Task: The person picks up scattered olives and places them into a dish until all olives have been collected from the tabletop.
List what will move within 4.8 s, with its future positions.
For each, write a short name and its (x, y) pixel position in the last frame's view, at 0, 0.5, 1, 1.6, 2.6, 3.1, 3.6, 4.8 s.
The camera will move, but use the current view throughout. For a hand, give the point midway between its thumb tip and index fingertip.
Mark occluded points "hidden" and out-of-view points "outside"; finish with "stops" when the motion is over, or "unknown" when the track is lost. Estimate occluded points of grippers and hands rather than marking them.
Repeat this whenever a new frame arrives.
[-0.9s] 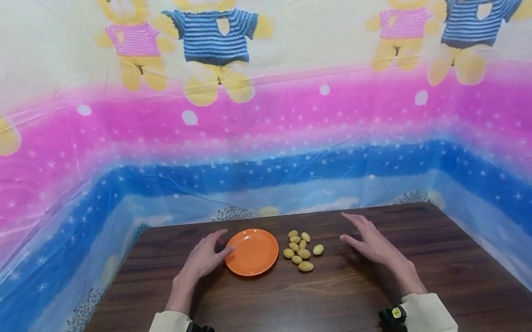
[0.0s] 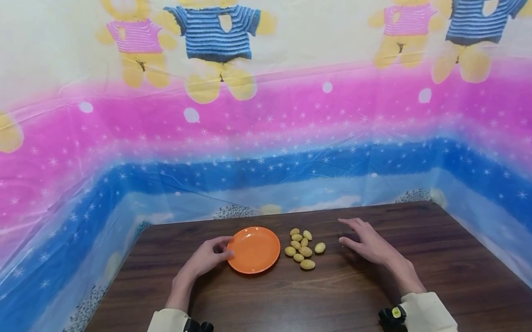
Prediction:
pale yellow-green olive: (320, 248) (320, 248) (320, 248) (320, 248) (320, 248) (320, 248) (320, 247) (306, 238)
right hand: (331, 226) (329, 227) (323, 229) (316, 232) (311, 241) (310, 243) (311, 243) (297, 234)

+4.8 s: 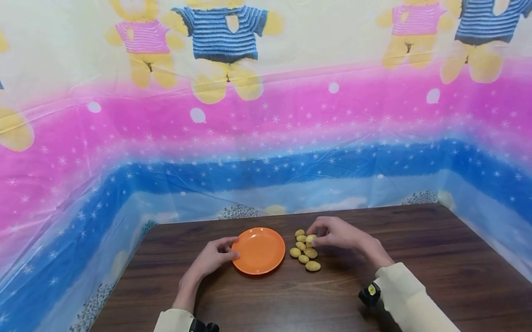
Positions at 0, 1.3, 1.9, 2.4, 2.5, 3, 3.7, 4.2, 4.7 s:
pale yellow-green olive: (311, 239) (283, 236) (271, 235) (263, 235) (261, 236) (255, 235) stops
right hand: (302, 235) (276, 234) (263, 233) (255, 233) (255, 234) (248, 232) (247, 234) (249, 231) (257, 227)

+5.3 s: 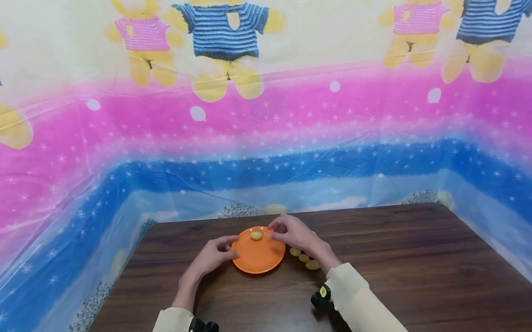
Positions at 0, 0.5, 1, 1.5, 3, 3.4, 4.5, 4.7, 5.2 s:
right hand: (265, 230) (271, 234) (278, 239) (285, 241) (301, 249) (304, 252) (304, 260) stops

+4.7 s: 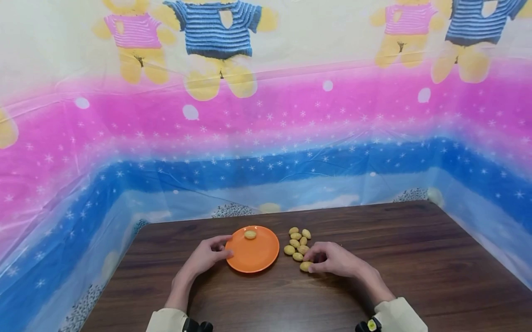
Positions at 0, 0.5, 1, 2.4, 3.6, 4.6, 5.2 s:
large yellow olive: (306, 267) (306, 265) (302, 262) (275, 243) (265, 238) stops
right hand: (299, 260) (298, 258) (294, 256) (268, 239) (259, 234) (255, 232) (264, 234)

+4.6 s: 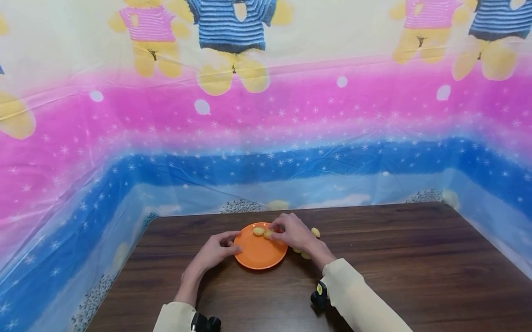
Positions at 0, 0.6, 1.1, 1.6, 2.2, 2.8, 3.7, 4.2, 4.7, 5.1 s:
right hand: (264, 230) (272, 232) (280, 235) (290, 238) (295, 241) (297, 244) (299, 252) (300, 252) (299, 250) (297, 249)

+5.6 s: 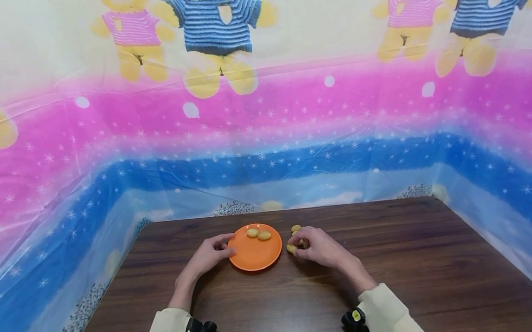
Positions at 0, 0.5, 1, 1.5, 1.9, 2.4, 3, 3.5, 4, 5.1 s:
small yellow olive: (292, 249) (285, 243) (276, 238) (273, 238) stops
right hand: (285, 245) (278, 239) (269, 235) (266, 235) (266, 237) (265, 235) (276, 234) (283, 235) (288, 236) (297, 237)

